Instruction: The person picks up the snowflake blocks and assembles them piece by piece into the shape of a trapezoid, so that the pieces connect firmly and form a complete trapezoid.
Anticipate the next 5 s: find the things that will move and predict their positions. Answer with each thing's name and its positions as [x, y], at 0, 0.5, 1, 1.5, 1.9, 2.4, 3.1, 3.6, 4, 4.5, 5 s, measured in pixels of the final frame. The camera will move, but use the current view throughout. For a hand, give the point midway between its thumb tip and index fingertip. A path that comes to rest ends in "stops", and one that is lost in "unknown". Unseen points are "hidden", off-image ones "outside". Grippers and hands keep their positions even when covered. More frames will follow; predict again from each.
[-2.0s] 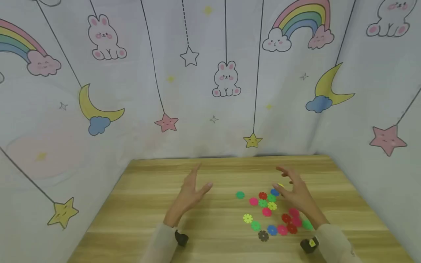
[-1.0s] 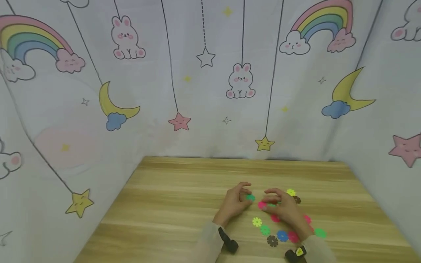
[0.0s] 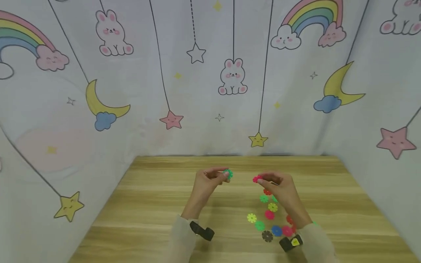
teal snowflake block: [228, 175] [235, 176] [237, 177] [239, 178] [242, 180] [233, 179] stops
pink snowflake block: [257, 179] [251, 175] [246, 177] [245, 178] [248, 180] [241, 179] stops
red snowflake block: [267, 191] [267, 191] [267, 191] [267, 191] [267, 191] [267, 191] [267, 191] [268, 193] [262, 185] [258, 181] [255, 178]
left hand: [225, 171] [231, 172] [233, 173] [235, 175] [238, 177] [230, 175] stops
right hand: [254, 178] [249, 174] [245, 176] [244, 178] [244, 181] [260, 176] [262, 188] [261, 192] [257, 185] [252, 180] [250, 177]

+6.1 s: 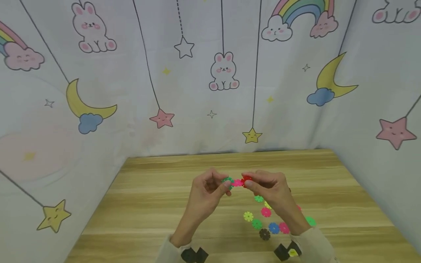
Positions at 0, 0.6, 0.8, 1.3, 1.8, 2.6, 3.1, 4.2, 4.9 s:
teal snowflake block: [229, 183] [225, 191] [222, 200] [222, 207] [223, 206] [224, 206] [225, 207] stops
pink snowflake block: [237, 183] [233, 188] [232, 194] [228, 198] stops
red snowflake block: [246, 180] [241, 185] [238, 191] [235, 193] [236, 190] [236, 191] stops
green snowflake block: [259, 198] [259, 198] [259, 198] [259, 198] [259, 198] [258, 199] [255, 190] [249, 183] [241, 184]
left hand: [226, 181] [223, 182] [228, 186] [232, 189] stops
right hand: [240, 179] [236, 176] [234, 178] [243, 174] [254, 179] [251, 196] [248, 187] [244, 180] [237, 182]

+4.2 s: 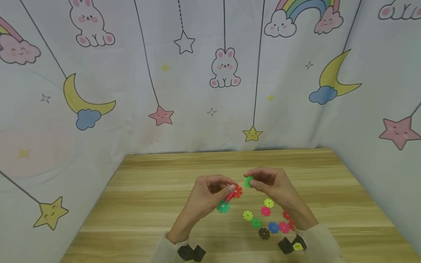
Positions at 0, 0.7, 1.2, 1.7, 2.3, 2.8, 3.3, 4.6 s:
red snowflake block: [237, 191] [237, 193] [239, 196] [236, 193] [229, 196] [229, 196] [229, 195] [226, 192]
green snowflake block: [249, 182] [242, 183] [241, 189] [239, 184] [235, 185] [236, 187] [236, 187] [234, 184]
yellow snowflake block: [282, 182] [282, 182] [282, 182] [282, 182] [282, 182] [282, 182] [282, 182] [268, 174]
right hand: [244, 178] [237, 181] [236, 186] [233, 181] [232, 180] [256, 175] [275, 174] [263, 171]

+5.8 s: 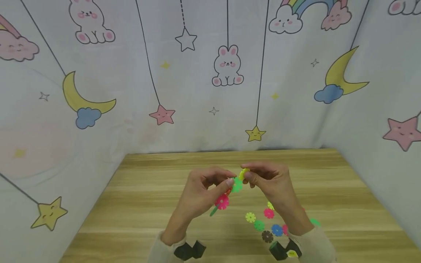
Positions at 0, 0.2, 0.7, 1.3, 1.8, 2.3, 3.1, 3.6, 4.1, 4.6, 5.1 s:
teal snowflake block: [214, 211] [214, 212] [212, 210] [214, 212] [212, 211] [215, 214] [219, 222] [219, 222] [220, 222] [221, 222] [217, 222]
pink snowflake block: [222, 202] [223, 203] [222, 203] [224, 204] [222, 203] [222, 205] [223, 211] stops
red snowflake block: [228, 192] [228, 193] [228, 194] [229, 195] [228, 194] [229, 197] [227, 201] stops
yellow snowflake block: [243, 175] [244, 175] [244, 179] [245, 180] [243, 178] [242, 181] [237, 182] [237, 181] [237, 181] [236, 180] [239, 184]
blue snowflake block: [279, 190] [279, 190] [279, 190] [279, 190] [279, 190] [279, 190] [279, 190] [277, 190] [273, 187] [257, 176] [249, 182]
right hand: [239, 171] [239, 173] [238, 176] [238, 179] [238, 176] [239, 172] [263, 162] [272, 184] [267, 183] [253, 174] [246, 182]

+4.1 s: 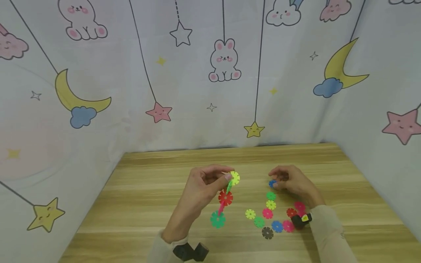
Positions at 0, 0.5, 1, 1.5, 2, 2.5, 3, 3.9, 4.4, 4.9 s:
teal snowflake block: [218, 220] [220, 219] [216, 220] [210, 222] [209, 228] [204, 216] stops
pink snowflake block: [222, 208] [223, 208] [221, 209] [216, 211] [214, 218] [209, 208] [207, 207] hidden hidden hidden
red snowflake block: [226, 198] [226, 198] [226, 200] [223, 202] [220, 208] [217, 201] stops
green snowflake block: [230, 188] [230, 187] [231, 189] [228, 193] [225, 199] hidden hidden hidden hidden hidden
yellow snowflake block: [235, 178] [235, 178] [237, 181] [236, 186] [232, 191] [228, 182] [226, 181] [222, 179] stops
blue snowflake block: [272, 183] [256, 173] [247, 179] [242, 183] [237, 188] [238, 183] [239, 183] [236, 179] stops
brown snowflake block: [286, 188] [286, 188] hidden hidden hidden hidden hidden [282, 184] [266, 177] [259, 181]
right hand: [267, 179] [252, 171] [244, 179] [239, 185] [236, 188] [236, 186] [265, 172] [274, 183] [261, 174] [255, 176]

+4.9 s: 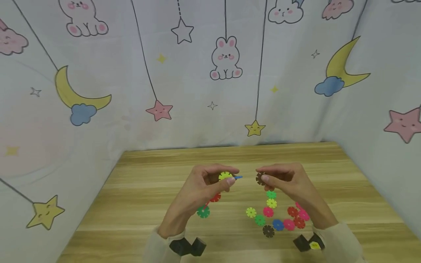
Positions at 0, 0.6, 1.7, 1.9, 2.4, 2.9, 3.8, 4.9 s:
teal snowflake block: [203, 211] [205, 212] [206, 213] [208, 213] [210, 209] [207, 208] [207, 210] [210, 222]
red snowflake block: [216, 198] [218, 199] [218, 200] [220, 199] [221, 198] [217, 196] hidden [214, 207]
yellow snowflake block: [225, 177] [228, 179] [227, 179] [228, 180] [227, 180] [224, 177] [227, 182] [219, 196]
brown snowflake block: [261, 178] [251, 177] [246, 179] [247, 179] [245, 178] [253, 173] [249, 181] [237, 183]
right hand: [256, 174] [247, 172] [243, 176] [243, 176] [243, 174] [248, 169] [243, 177] [235, 175]

